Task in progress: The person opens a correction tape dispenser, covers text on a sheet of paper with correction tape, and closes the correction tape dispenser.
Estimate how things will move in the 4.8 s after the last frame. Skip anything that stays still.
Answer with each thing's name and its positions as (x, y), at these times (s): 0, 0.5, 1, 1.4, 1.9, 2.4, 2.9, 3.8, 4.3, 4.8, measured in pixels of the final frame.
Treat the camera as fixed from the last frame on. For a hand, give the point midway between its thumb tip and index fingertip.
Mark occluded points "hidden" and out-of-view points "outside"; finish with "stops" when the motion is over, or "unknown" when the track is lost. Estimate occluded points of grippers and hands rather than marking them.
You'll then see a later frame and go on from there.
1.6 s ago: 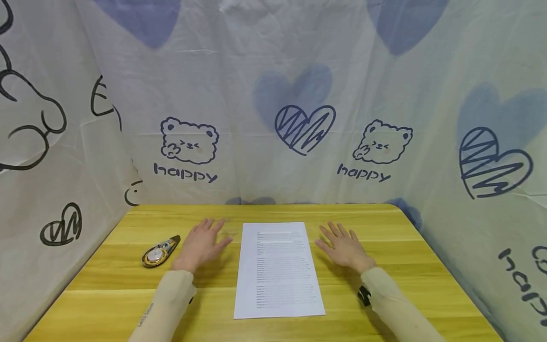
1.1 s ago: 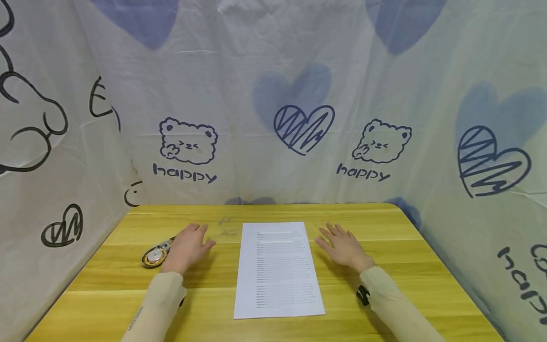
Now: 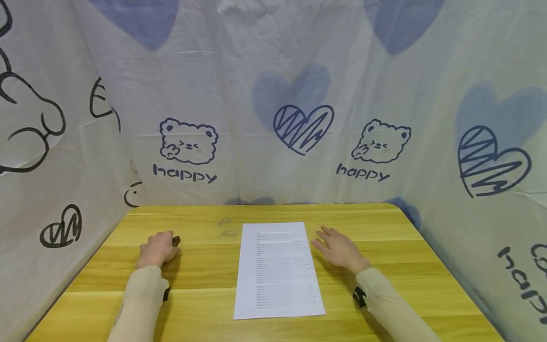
black and gold correction tape dispenser: (162, 252) (168, 250) (170, 249) (178, 245) (193, 249) (206, 248) (225, 241) (262, 238) (271, 233) (278, 229)
small dark dispenser cap: (176, 240) (175, 241) (176, 239) (180, 234) (195, 232) (204, 226) (222, 221) (245, 224) (250, 226) (257, 226)
left hand: (180, 239) (176, 240) (178, 238) (186, 231) (204, 228) (214, 219) (228, 217) (254, 222) (260, 223) (265, 222)
right hand: (311, 233) (310, 234) (307, 235) (306, 235) (302, 235) (297, 236) (290, 235) (273, 234) (274, 227) (273, 220)

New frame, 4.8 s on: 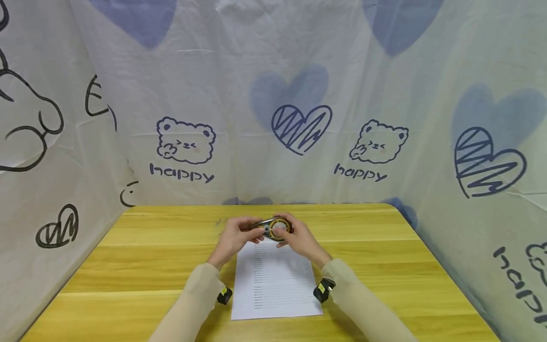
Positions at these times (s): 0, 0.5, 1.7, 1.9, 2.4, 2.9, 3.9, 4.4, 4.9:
black and gold correction tape dispenser: (276, 229) (278, 232) (280, 229) (283, 227) (285, 227) (288, 225) (290, 222) (288, 225) (286, 232)
small dark dispenser cap: (255, 226) (255, 230) (247, 229) (238, 227) (228, 226) (211, 231) hidden hidden hidden
left hand: (263, 222) (264, 228) (254, 225) (247, 224) (237, 225) (218, 231) (191, 244) (189, 245) (206, 239)
right hand: (271, 220) (273, 225) (277, 222) (280, 220) (281, 222) (283, 219) (284, 213) (281, 223) (279, 236)

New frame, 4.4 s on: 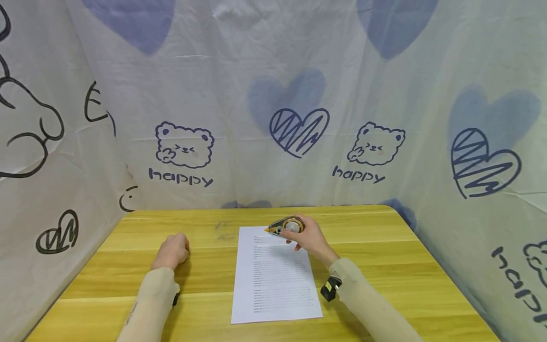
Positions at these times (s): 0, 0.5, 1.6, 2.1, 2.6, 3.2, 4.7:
black and gold correction tape dispenser: (287, 227) (285, 235) (279, 248) (281, 248) (281, 247) (279, 249) (275, 248)
left hand: (189, 248) (205, 243) (257, 261) stops
right hand: (280, 225) (278, 238) (274, 249) stops

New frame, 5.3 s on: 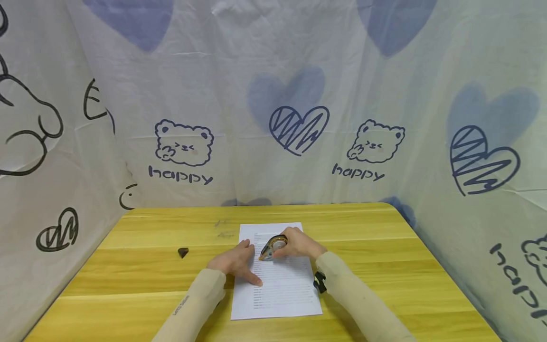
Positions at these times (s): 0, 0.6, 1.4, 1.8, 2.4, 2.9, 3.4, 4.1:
black and gold correction tape dispenser: (274, 246) (276, 246) (277, 246) (278, 246) (281, 246) (284, 245) stops
right hand: (273, 248) (274, 249) (275, 249) (277, 249) (280, 249) (283, 249) stops

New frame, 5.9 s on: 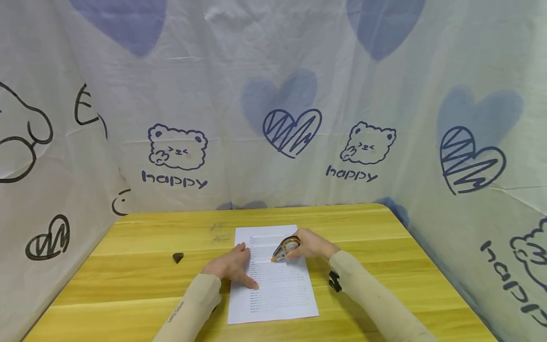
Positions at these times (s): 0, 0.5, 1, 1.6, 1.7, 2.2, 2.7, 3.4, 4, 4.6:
black and gold correction tape dispenser: (287, 247) (287, 247) (289, 247) (291, 246) (292, 246) (293, 246) (294, 246) (296, 246) (299, 247) (301, 246)
right hand: (285, 251) (286, 250) (288, 250) (291, 250) (291, 250) (292, 250) (293, 250) (295, 250) (297, 250) (299, 251)

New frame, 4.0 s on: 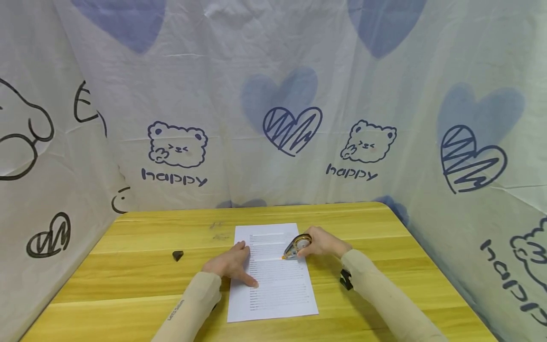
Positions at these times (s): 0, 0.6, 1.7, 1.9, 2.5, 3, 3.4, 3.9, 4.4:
right hand: (297, 249) (299, 249) (300, 248) (299, 247) (295, 245) (292, 241) (289, 241) stops

